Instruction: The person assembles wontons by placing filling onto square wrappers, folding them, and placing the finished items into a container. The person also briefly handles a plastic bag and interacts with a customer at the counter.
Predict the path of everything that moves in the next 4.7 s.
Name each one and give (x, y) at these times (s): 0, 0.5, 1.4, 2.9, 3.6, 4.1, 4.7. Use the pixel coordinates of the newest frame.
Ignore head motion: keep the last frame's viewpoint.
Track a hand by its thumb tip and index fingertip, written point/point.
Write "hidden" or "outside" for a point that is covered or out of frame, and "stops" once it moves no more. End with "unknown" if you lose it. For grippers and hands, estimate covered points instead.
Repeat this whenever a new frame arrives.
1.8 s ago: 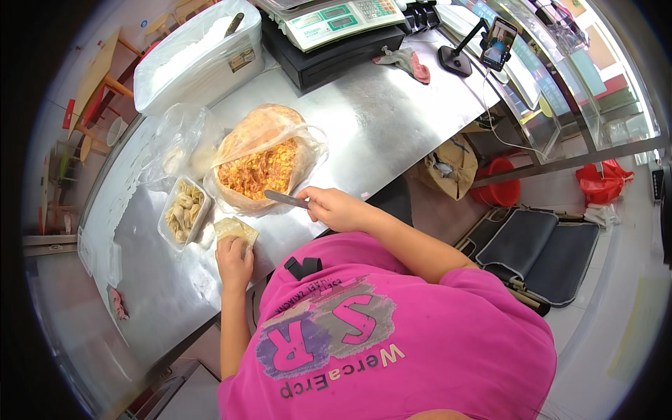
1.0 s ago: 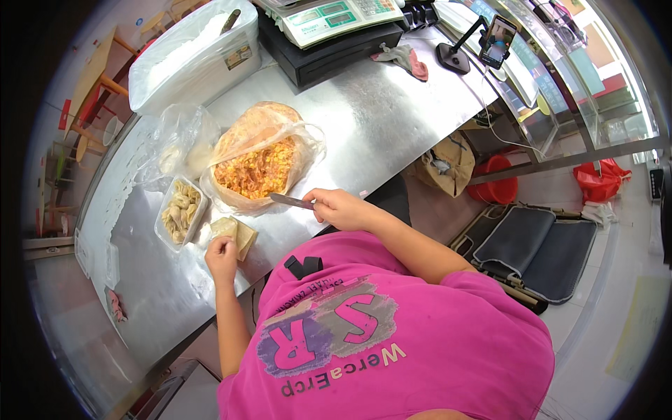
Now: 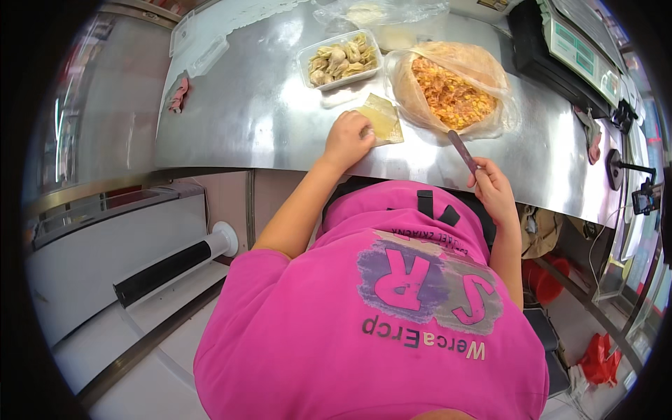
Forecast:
flat metal filling spatula: (464, 153) (450, 149) (410, 119) (446, 132) (441, 120) (444, 126) (448, 132)
square yellow wonton wrapper: (376, 118) (362, 117) (420, 122) (381, 134) (381, 129) (376, 131) (392, 131)
left hand: (370, 132)/(368, 126) (350, 104)/(359, 102) (388, 106)/(427, 123) (374, 118)/(385, 114) (370, 111)/(384, 109) (359, 113)/(374, 112) (382, 112)/(393, 110)
right hand: (477, 171)/(470, 161) (466, 166)/(458, 158) (421, 142)/(417, 134) (458, 157)/(452, 146) (451, 146)/(444, 140) (447, 140)/(438, 134) (456, 133)/(445, 129)

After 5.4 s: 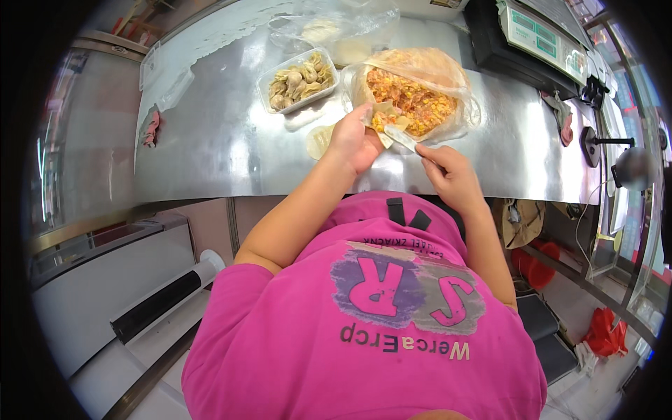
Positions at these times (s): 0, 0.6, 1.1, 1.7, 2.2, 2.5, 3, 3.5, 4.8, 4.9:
flat metal filling spatula: (405, 141) (413, 130) (406, 137) (406, 134) (406, 133) (407, 133) (406, 145) (413, 164) (409, 162) (407, 161)
square yellow wonton wrapper: (384, 123) (360, 127) (378, 139) (379, 137) (374, 134) (375, 129) (384, 118) (387, 126) (276, 103) (270, 107)
left hand: (369, 103)/(389, 99) (352, 115)/(362, 109) (366, 124)/(380, 121) (367, 121)/(380, 120) (362, 116)/(377, 116) (359, 111)/(378, 108) (372, 112)/(391, 102) (403, 122)/(398, 121) (278, 92)/(281, 103) (276, 95)/(280, 103)
right hand: (429, 161)/(422, 148) (429, 141)/(424, 135) (422, 142)/(411, 140) (420, 139)/(415, 137) (427, 144)/(416, 141) (424, 153)/(418, 143) (431, 167)/(420, 160) (423, 167)/(406, 158) (431, 181)/(419, 173) (431, 182)/(419, 173)

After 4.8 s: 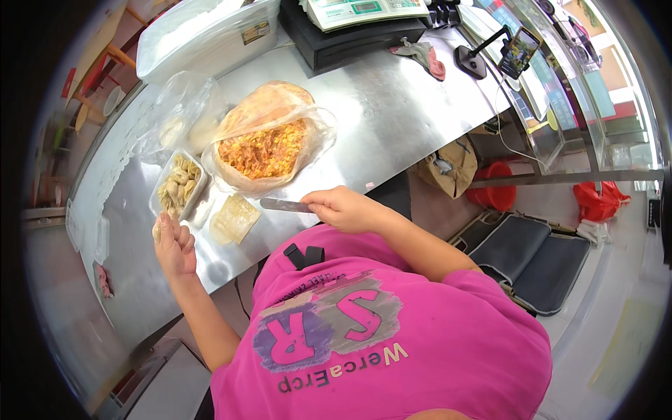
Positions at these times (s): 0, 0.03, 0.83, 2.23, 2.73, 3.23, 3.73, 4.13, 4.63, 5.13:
flat metal filling spatula: (288, 206) (287, 206) (320, 178) (278, 180) (272, 173) (243, 196) (244, 204) (260, 194) (295, 145) (282, 157)
square yellow wonton wrapper: (165, 226) (163, 232) (177, 217) hidden hidden hidden hidden hidden hidden hidden
square yellow wonton wrapper: (235, 218) (235, 218) (235, 218) (216, 207) (219, 213) (203, 230) (232, 209) (235, 195) (252, 171) (261, 168)
left hand: (162, 216)/(168, 224) (161, 219)/(168, 225) (201, 218)/(193, 214) (191, 212)/(203, 197) (207, 216)/(208, 202) (192, 236)/(193, 220) (212, 208)/(226, 191) (215, 190)/(232, 174) (226, 165)/(246, 147) (245, 159)/(256, 145)
right hand: (315, 210)/(304, 208) (316, 210)/(305, 208) (343, 183)/(335, 182) (282, 178)/(276, 179) (276, 173)/(273, 173) (251, 201)/(247, 203) (265, 206)/(251, 200) (292, 195)/(279, 190) (321, 150)/(313, 146) (314, 159)/(303, 156)

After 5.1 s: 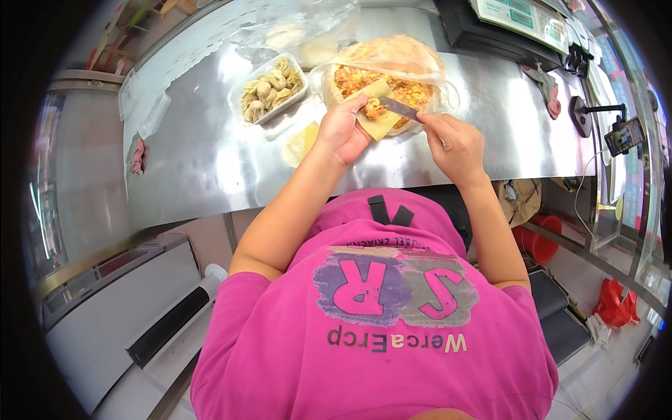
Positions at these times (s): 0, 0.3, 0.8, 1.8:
flat metal filling spatula: (402, 109) (424, 110) (403, 128) (427, 103)
left hand: (363, 93)/(376, 86) (345, 94)/(362, 88) (346, 88)/(363, 83) (341, 84)/(362, 77)
right hand: (432, 127)/(424, 119) (446, 128)/(441, 117) (426, 147)/(419, 132) (443, 127)/(440, 112)

